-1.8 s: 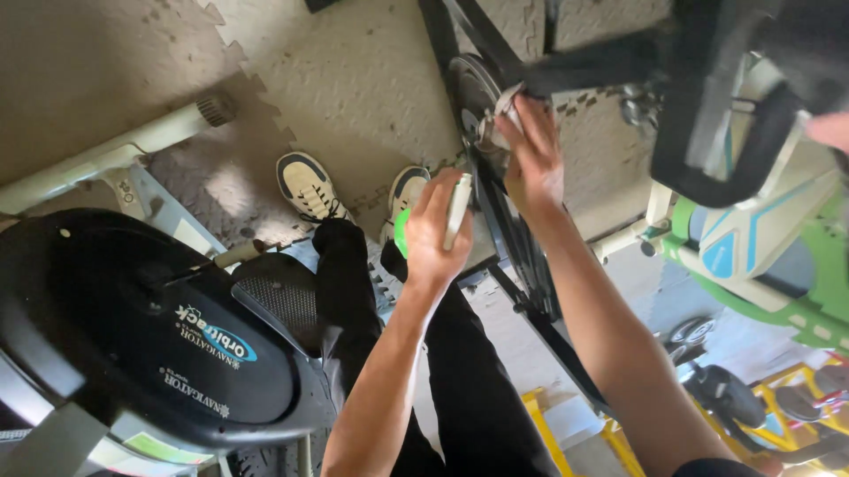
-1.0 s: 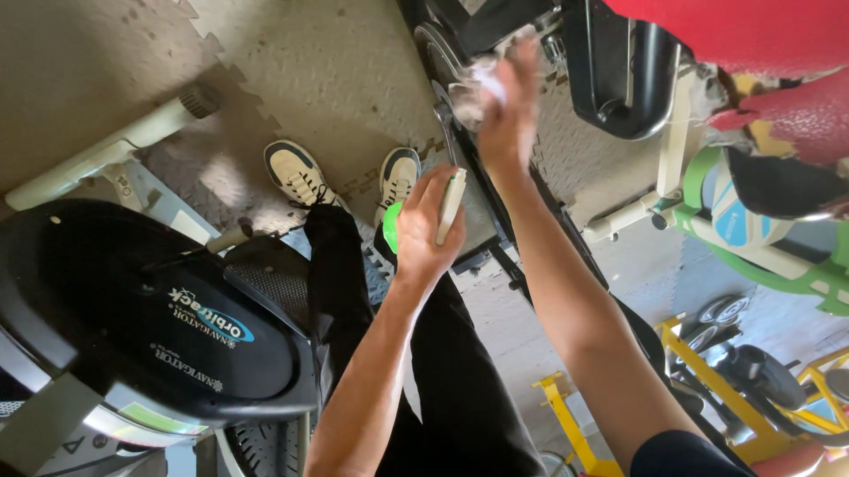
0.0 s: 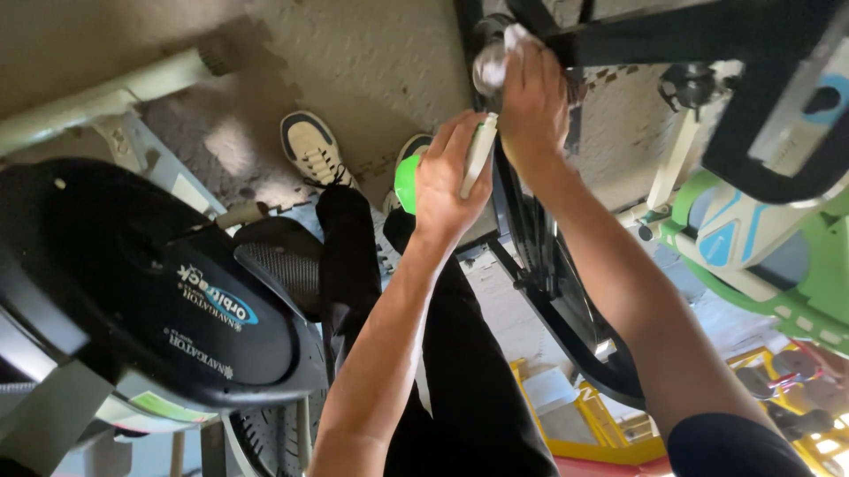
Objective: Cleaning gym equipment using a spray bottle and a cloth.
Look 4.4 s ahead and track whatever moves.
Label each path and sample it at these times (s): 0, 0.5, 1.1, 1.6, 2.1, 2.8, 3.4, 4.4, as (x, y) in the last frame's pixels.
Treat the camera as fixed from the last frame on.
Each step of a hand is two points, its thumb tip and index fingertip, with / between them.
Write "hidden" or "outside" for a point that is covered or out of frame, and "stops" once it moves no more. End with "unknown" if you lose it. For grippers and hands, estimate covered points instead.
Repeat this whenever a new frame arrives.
green spray bottle with white trigger head: (439, 172) (416, 158) (476, 191) (457, 215) (448, 209) (424, 198) (428, 209) (429, 198)
dirty white and brown cloth: (497, 61) (488, 8) (514, 77) (523, 156) (473, 185) (464, 203) (474, 207) (476, 201)
left hand: (480, 149)/(480, 117) (458, 140)/(459, 97) (518, 176)/(529, 137) (492, 200)/(499, 165) (478, 195)/(479, 163) (455, 183)/(458, 157) (460, 201)/(464, 171) (461, 191)/(467, 161)
right hand: (512, 88)/(514, 55) (480, 41)/(483, 38) (518, 110)/(524, 67) (537, 180)/(537, 155) (459, 187)/(467, 170) (471, 201)/(467, 188) (474, 186)/(484, 178) (471, 178)/(478, 166)

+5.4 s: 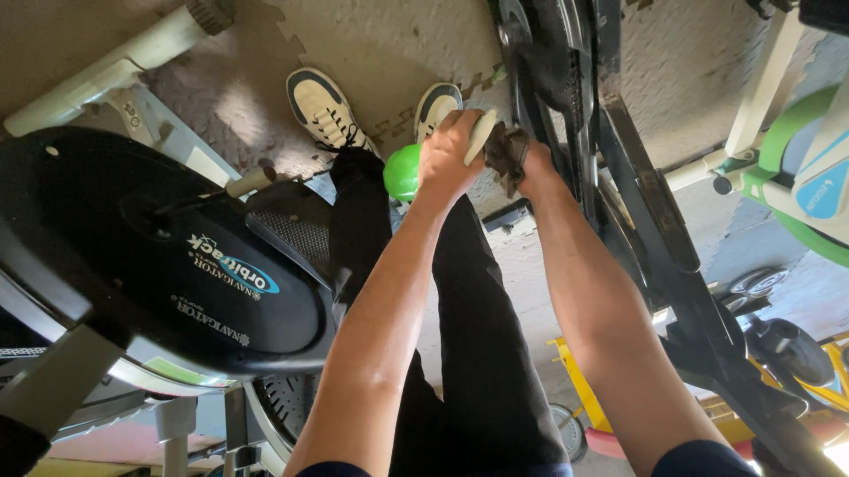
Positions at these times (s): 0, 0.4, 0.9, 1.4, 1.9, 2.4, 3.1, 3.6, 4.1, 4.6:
green spray bottle with white trigger head: (435, 158) (438, 156) (438, 154) (443, 150) (437, 137) (444, 182) (437, 188) (429, 182) (440, 173) (442, 173)
dirty white and brown cloth: (507, 155) (512, 162) (523, 169) (538, 171) (548, 170) (565, 209) (513, 147) (551, 159) (504, 158) (556, 158)
left hand: (478, 146)/(482, 108) (482, 149)/(487, 109) (482, 144)/(487, 102) (494, 146)/(496, 92) (486, 122)/(493, 64) (505, 183)/(512, 144) (489, 181)/(490, 156) (488, 162)/(486, 141) (483, 161)/(492, 127) (493, 159)/(510, 121)
right hand: (514, 126)/(505, 130) (520, 137)/(507, 140) (527, 145)/(521, 148) (534, 144)/(529, 150) (549, 134)/(537, 142) (591, 187)/(561, 180) (516, 153)/(518, 138) (535, 172)/(543, 157) (524, 143)/(516, 148) (555, 171)/(560, 151)

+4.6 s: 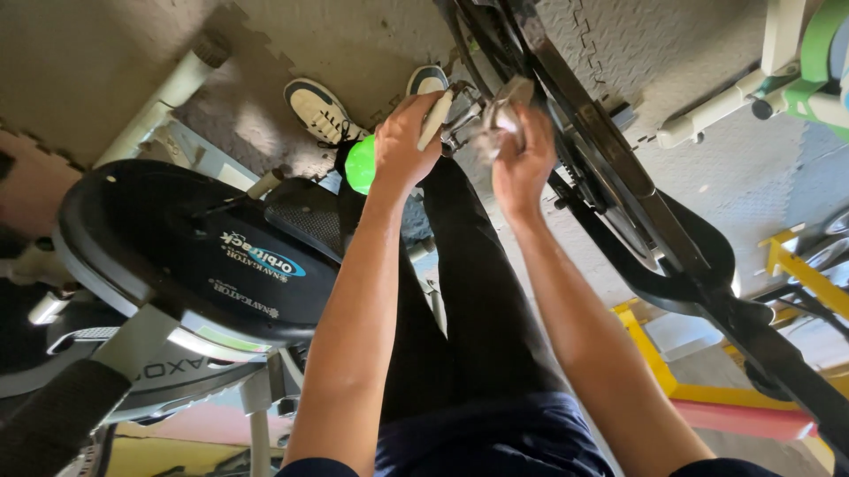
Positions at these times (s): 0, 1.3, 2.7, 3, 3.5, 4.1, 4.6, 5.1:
green spray bottle with white trigger head: (394, 147) (476, 153) (630, 162) (622, 167) (659, 215) (646, 217) (635, 227) (627, 229)
dirty white and brown cloth: (505, 115) (544, 136) (649, 227) (651, 182) (615, 230) (571, 152) (584, 171) (630, 223)
left hand: (437, 127)/(442, 90) (515, 155)/(542, 132) (638, 174)/(651, 165) (638, 173)/(642, 163) (661, 224)/(677, 215) (648, 224)/(655, 225) (629, 233)/(642, 234) (624, 230)/(648, 234)
right hand: (507, 127)/(508, 108) (548, 132)/(563, 115) (654, 159)/(640, 174) (628, 167)/(643, 159) (599, 238)/(618, 239) (566, 138)/(572, 136) (582, 165)/(583, 164) (632, 240)/(629, 229)

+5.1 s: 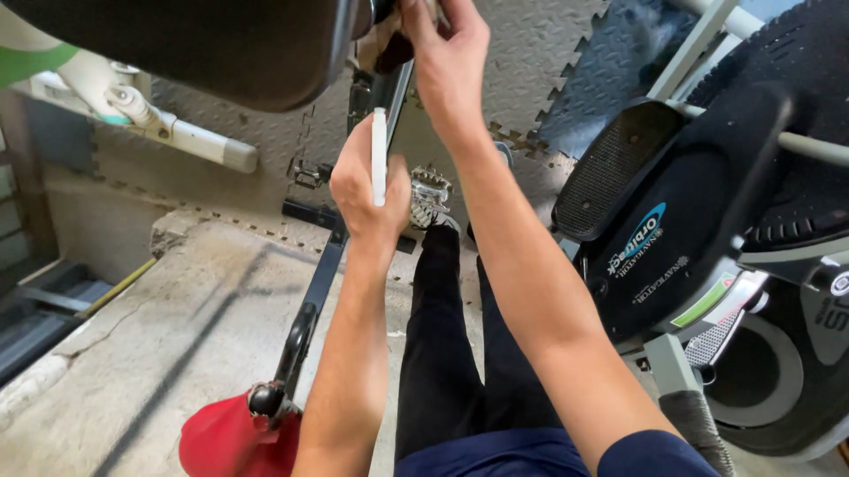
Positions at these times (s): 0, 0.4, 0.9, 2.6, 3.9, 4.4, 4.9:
green spray bottle with white trigger head: (378, 168) (394, 179) (392, 164) (378, 169) (401, 177) (427, 180) (387, 351)
dirty white and brown cloth: (395, 34) (411, 130) (458, 144) hidden hidden outside hidden
left hand: (383, 157)/(373, 111) (393, 149)/(391, 122) (394, 145)/(391, 111) (381, 150)/(385, 131) (410, 164)/(409, 114) (440, 167)/(443, 106) (408, 308)/(383, 200)
right hand: (412, 1)/(405, 9) (419, 144)/(410, 119) (463, 140)/(462, 119) (409, 21)/(407, 19) unknown

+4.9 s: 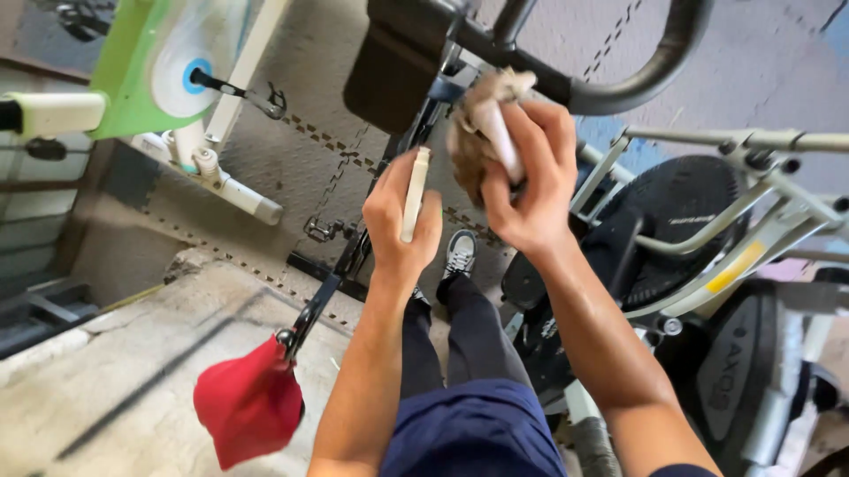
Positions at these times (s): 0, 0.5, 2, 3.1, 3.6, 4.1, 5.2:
green spray bottle with white trigger head: (411, 203) (369, 250) (301, 125) (454, 62) (453, 92) (481, 107) (639, 12)
dirty white and brown cloth: (486, 130) (352, 66) (415, 4) outside (593, 78) (531, 72) outside
left hand: (420, 189)/(421, 152) (377, 230)/(362, 190) (312, 112)/(318, 46) (468, 53)/outside (462, 64)/(454, 4) (490, 101)/(496, 33) (652, 1)/outside
right hand: (497, 160)/(499, 108) (380, 118)/(342, 75) (430, 29)/outside (491, 27)/outside (612, 109)/(580, 95) (554, 124)/(548, 54) outside

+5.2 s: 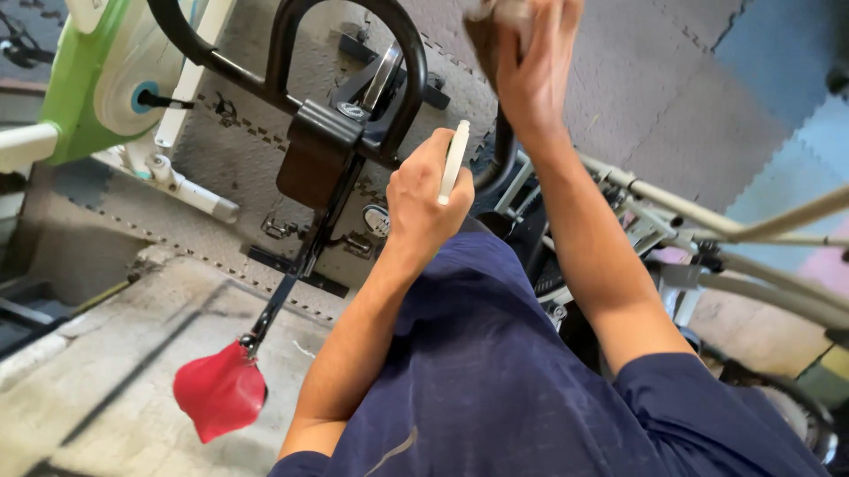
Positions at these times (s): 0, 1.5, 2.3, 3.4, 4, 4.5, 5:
green spray bottle with white trigger head: (448, 172) (473, 156) (487, 137) (500, 103) (473, 125) (398, 210) (363, 276)
dirty white and brown cloth: (496, 29) (508, 50) (571, 19) outside outside (520, 164) (458, 167)
left hand: (455, 167)/(455, 145) (488, 123)/(483, 102) (500, 95)/(505, 76) (511, 86)/(510, 53) (483, 98)/(485, 63) (407, 186)/(403, 159) (368, 259)/(368, 237)
right hand: (508, 34)/(528, 3) (518, 41)/(530, 18) (583, 7)/(570, 14) outside outside (497, 187)/(513, 157) (428, 188)/(431, 166)

